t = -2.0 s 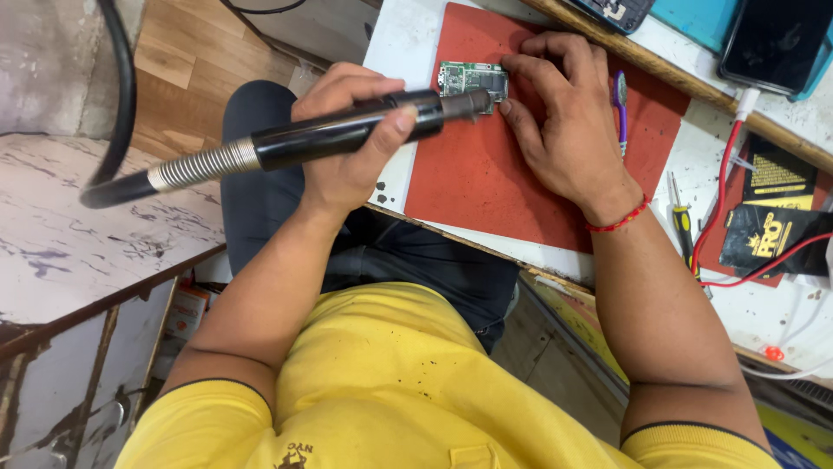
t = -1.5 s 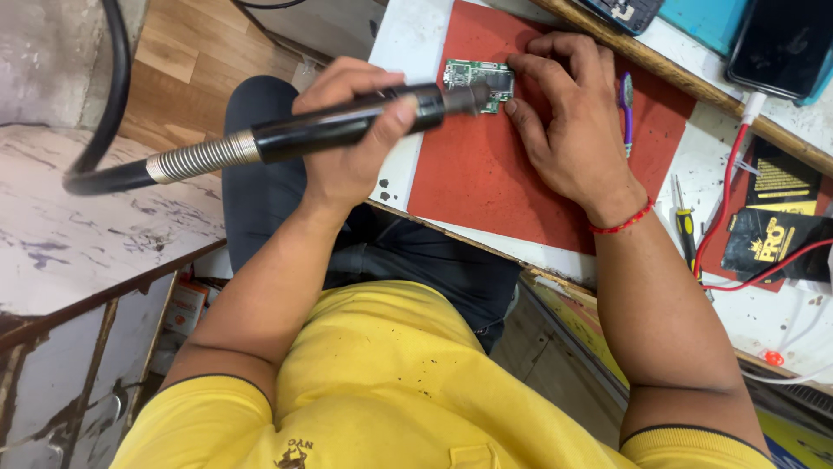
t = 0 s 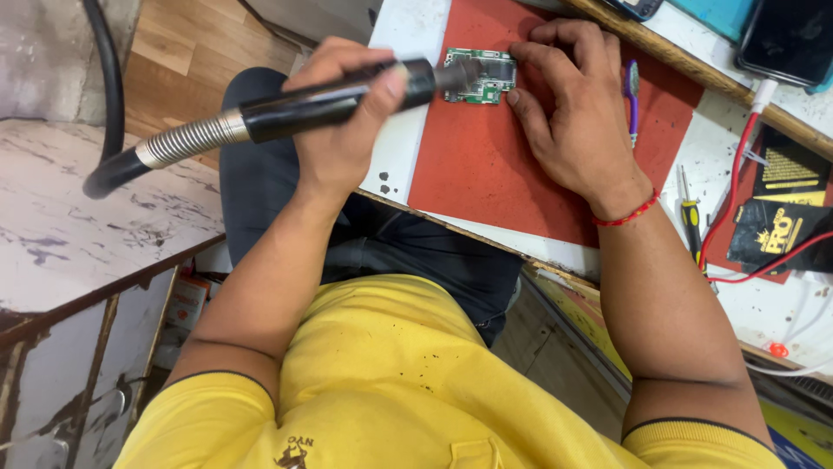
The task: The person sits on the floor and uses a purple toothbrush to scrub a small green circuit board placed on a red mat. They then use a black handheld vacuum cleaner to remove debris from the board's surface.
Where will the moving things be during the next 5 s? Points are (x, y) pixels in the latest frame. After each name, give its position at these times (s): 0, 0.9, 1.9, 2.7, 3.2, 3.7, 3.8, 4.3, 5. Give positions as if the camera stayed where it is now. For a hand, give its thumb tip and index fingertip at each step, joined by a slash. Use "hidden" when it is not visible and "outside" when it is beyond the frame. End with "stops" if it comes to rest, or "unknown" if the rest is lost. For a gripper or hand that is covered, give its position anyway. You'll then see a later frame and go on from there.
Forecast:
black hot air gun with hose: (310, 107) (310, 97) (316, 127) (306, 104) (312, 121) (307, 113) (293, 102) (291, 109) (311, 114)
small green circuit board: (479, 76) (492, 72) (497, 69) (499, 72) (500, 67) stops
left hand: (402, 80)/(388, 62) (387, 54)/(378, 48) (407, 96)/(388, 81) (390, 68)/(381, 65) (403, 97)/(394, 84) (402, 88)/(389, 72) (380, 61)/(364, 49) (369, 66)/(364, 58) (404, 82)/(382, 65)

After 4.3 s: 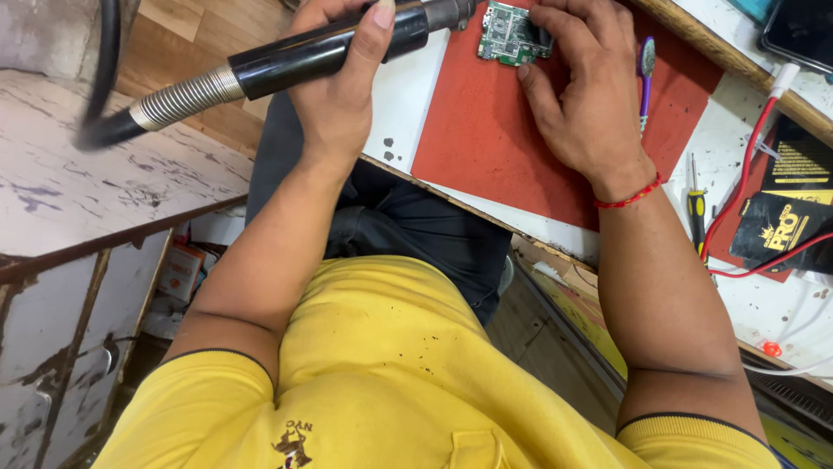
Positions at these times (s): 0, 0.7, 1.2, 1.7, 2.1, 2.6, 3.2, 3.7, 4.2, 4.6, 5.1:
black hot air gun with hose: (299, 57) (320, 65) (312, 55) (308, 55) (324, 62) (328, 68) (322, 59) (323, 71) (330, 70) (325, 64) (322, 55)
small green circuit board: (514, 35) (515, 33) (516, 32) (514, 28) (515, 26) (504, 41) (499, 48) (503, 45) (505, 46) (499, 44) (499, 44)
left hand: (383, 17)/(379, 12) (418, 37)/(397, 20) (410, 27)/(393, 7) (416, 38)/(397, 12) (435, 57)/(414, 24) (432, 63)/(413, 28) (422, 35)/(402, 15) (427, 58)/(411, 36) (435, 64)/(417, 35) (433, 56)/(413, 21) (422, 29)/outside
right hand: (529, 73)/(537, 25) (541, 67)/(544, 13) (540, 64)/(542, 9) (539, 62)/(545, 15) (548, 52)/(555, 11) (534, 64)/(544, 18) (532, 70)/(538, 25) (534, 66)/(545, 25) (536, 69)/(544, 27) (529, 64)/(538, 23) (534, 65)/(537, 21)

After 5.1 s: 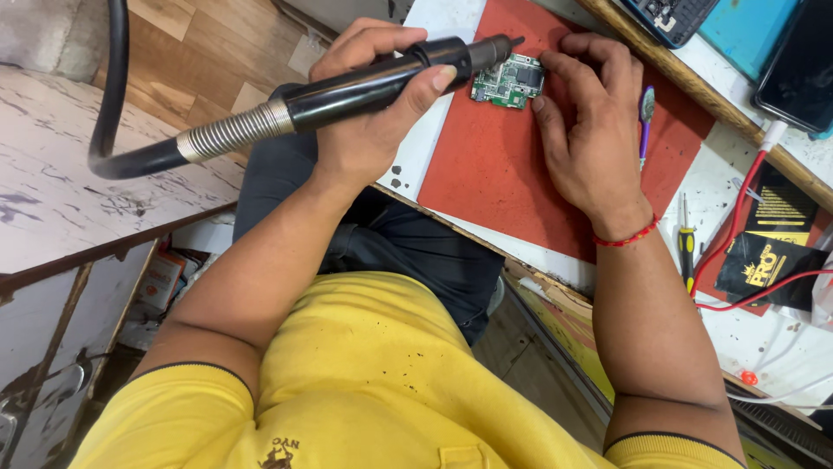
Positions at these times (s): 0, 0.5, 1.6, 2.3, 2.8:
black hot air gun with hose: (348, 95) (347, 101) (340, 98) (381, 141) outside
left hand: (447, 76)/(421, 40) (454, 87)/(427, 50) (437, 96)/(423, 69) (429, 135)/(420, 62) outside
right hand: (546, 106)/(550, 68) (548, 104)/(550, 66) (554, 107)/(561, 69) (492, 150)/(505, 91) (549, 137)/(653, 73)

